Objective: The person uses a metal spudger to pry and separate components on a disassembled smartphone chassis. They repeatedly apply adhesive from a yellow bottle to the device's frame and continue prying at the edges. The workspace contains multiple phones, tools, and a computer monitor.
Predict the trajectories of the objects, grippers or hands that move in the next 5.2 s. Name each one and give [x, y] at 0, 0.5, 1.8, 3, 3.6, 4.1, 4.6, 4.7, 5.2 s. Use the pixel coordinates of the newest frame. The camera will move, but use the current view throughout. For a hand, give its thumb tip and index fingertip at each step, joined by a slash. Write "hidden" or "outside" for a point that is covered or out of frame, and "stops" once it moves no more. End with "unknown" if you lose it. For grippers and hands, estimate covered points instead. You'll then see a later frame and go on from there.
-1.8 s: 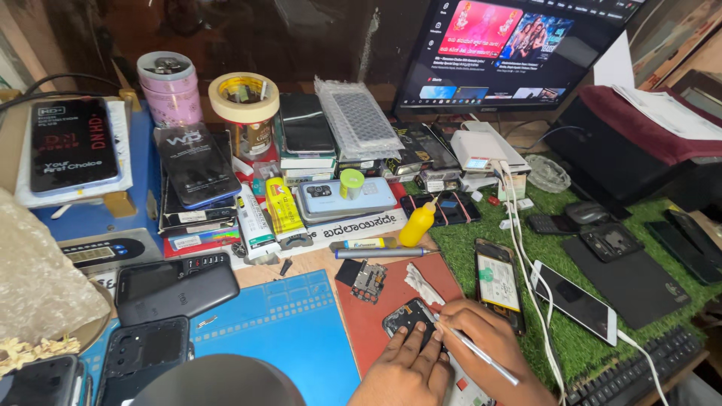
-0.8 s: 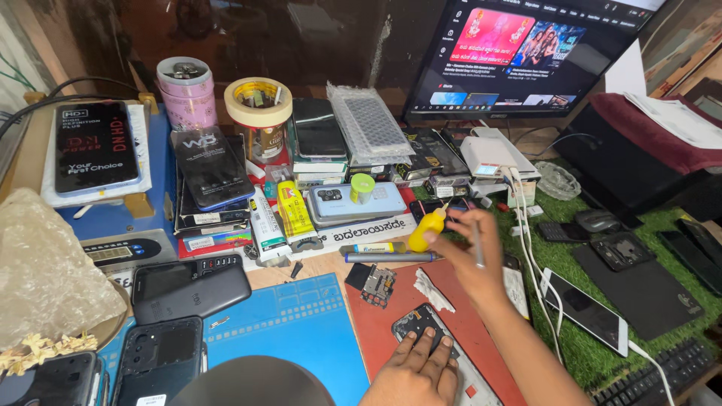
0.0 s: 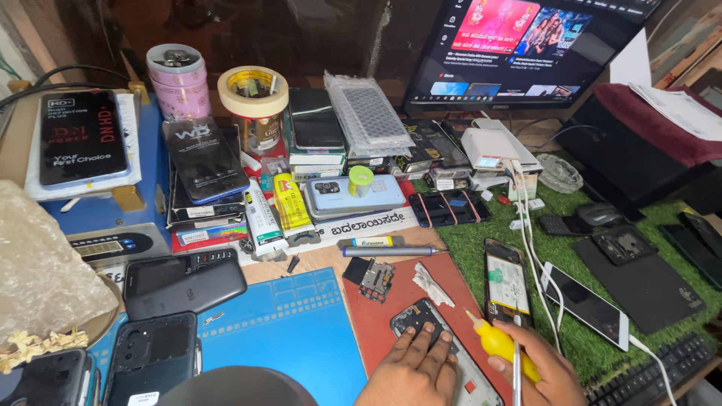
yellow squeeze bottle: [503, 347] [499, 356] [501, 356] [501, 358] [503, 363] [502, 364] [501, 363] [502, 364] [509, 374]
silver metal spudger: [517, 363] [514, 369] [514, 372] [514, 372] [516, 376] [517, 377] [516, 376] [517, 377] [524, 383]
right hand: [495, 360]/[501, 324] [494, 367]/[494, 331] [494, 369]/[495, 332] [493, 369]/[494, 333] [496, 374]/[495, 339] [499, 376]/[498, 340] [498, 374]/[496, 340] [499, 375]/[497, 340] [502, 385]/[504, 348]

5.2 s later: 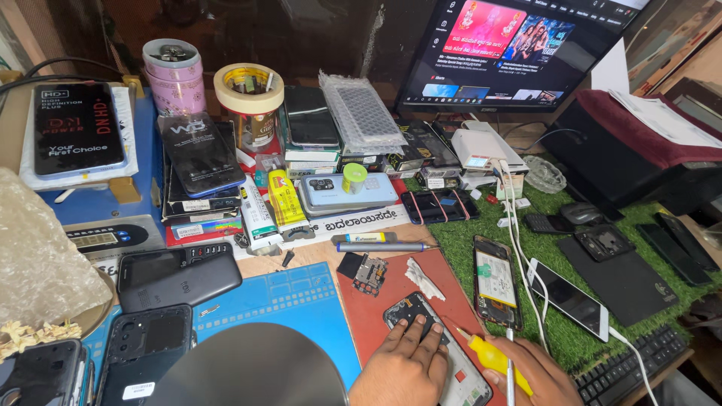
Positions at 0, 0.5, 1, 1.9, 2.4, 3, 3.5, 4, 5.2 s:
yellow squeeze bottle: [496, 361] [496, 362] [501, 367] [504, 370] [505, 371] [501, 369] [507, 375] [504, 371] [508, 377]
silver metal spudger: [510, 370] [510, 371] [515, 375] [517, 376] [520, 377] [515, 376] [522, 381] [517, 379] [523, 382]
right hand: [489, 372]/[491, 337] [491, 373]/[492, 337] [496, 377]/[497, 341] [500, 381]/[498, 345] [503, 382]/[501, 346] [498, 379]/[498, 345] [503, 384]/[506, 353] stops

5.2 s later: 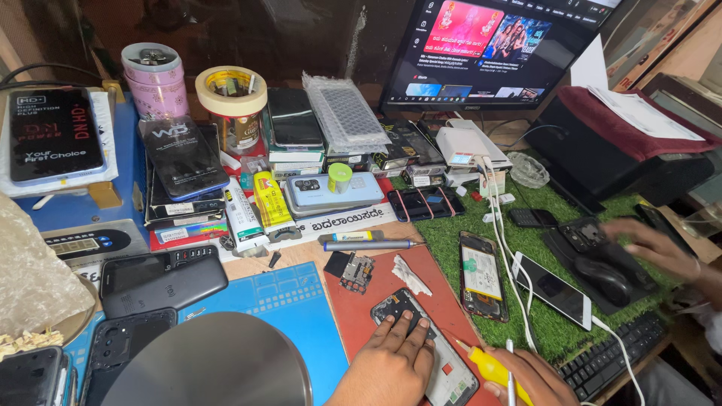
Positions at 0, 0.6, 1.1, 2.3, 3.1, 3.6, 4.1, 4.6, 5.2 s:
yellow squeeze bottle: [496, 372] [513, 355] [405, 210] [405, 217] stops
silver metal spudger: [511, 377] [539, 368] [420, 217] [466, 303] [459, 308] [456, 310] [462, 307] [462, 325] [456, 329]
right hand: [492, 381]/[491, 347] [511, 374]/[517, 333] [404, 217]/[415, 196] [439, 302]/[432, 291] [428, 306]/[425, 296] [428, 311]/[423, 300] [432, 305]/[428, 297] [429, 311]/[435, 307] [425, 312]/[434, 310]

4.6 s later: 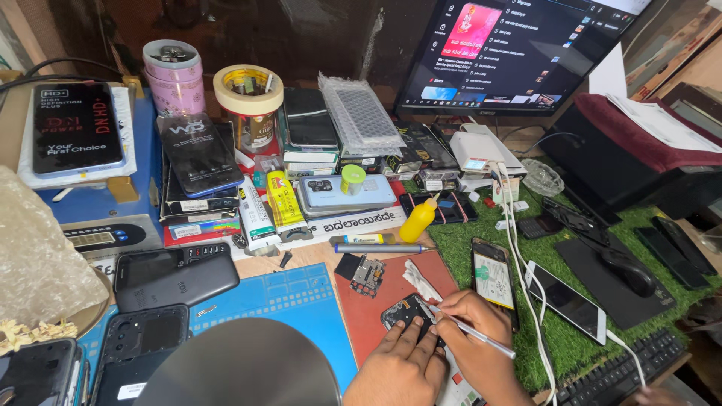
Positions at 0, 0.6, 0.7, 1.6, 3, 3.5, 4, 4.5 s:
silver metal spudger: [474, 333] [469, 336] [470, 341] [496, 393] [520, 350] [518, 351] [516, 351] [510, 354]
right hand: [441, 317]/[447, 313] [437, 317]/[446, 315] [441, 323]/[449, 318] [477, 373]/[489, 381] [487, 337]/[483, 328] [483, 338]/[482, 332] [483, 338]/[482, 333] [477, 341]/[476, 334]

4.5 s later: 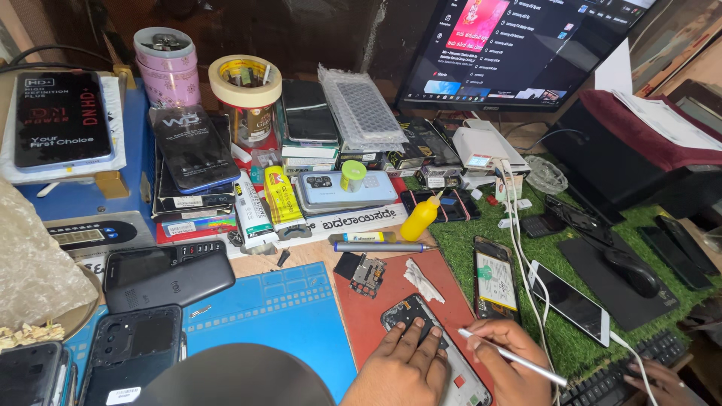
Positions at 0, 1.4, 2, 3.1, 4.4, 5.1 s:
silver metal spudger: [512, 356] [499, 367] [476, 377] [478, 380] [485, 379] [492, 384]
right hand: [479, 343]/[477, 336] [466, 344]/[468, 337] [455, 351]/[466, 355] [458, 359]/[471, 364] [460, 353]/[471, 354] [469, 359]/[477, 361]

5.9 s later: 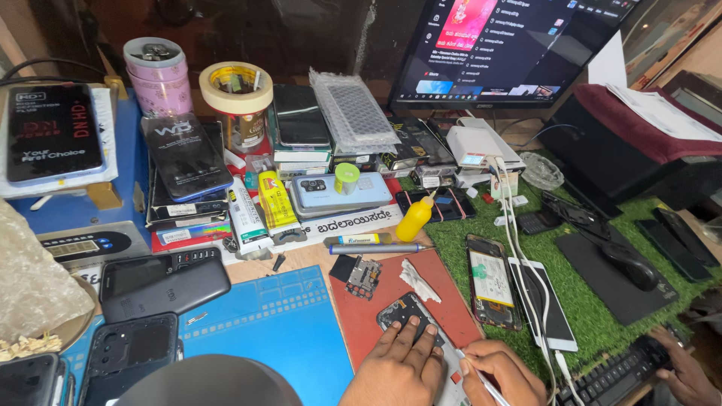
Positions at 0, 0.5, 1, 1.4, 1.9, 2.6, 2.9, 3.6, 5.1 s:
silver metal spudger: [485, 381] [487, 388] [490, 391] [491, 391] [494, 400] [509, 403] [507, 400] [521, 402] [512, 404]
right hand: [465, 359]/[475, 363] [469, 364]/[480, 372] [470, 370]/[480, 372] [472, 373]/[482, 375] [492, 403]/[503, 392] [502, 398]/[510, 386] [493, 392]/[501, 385] outside/[517, 387] [504, 403]/[511, 388]

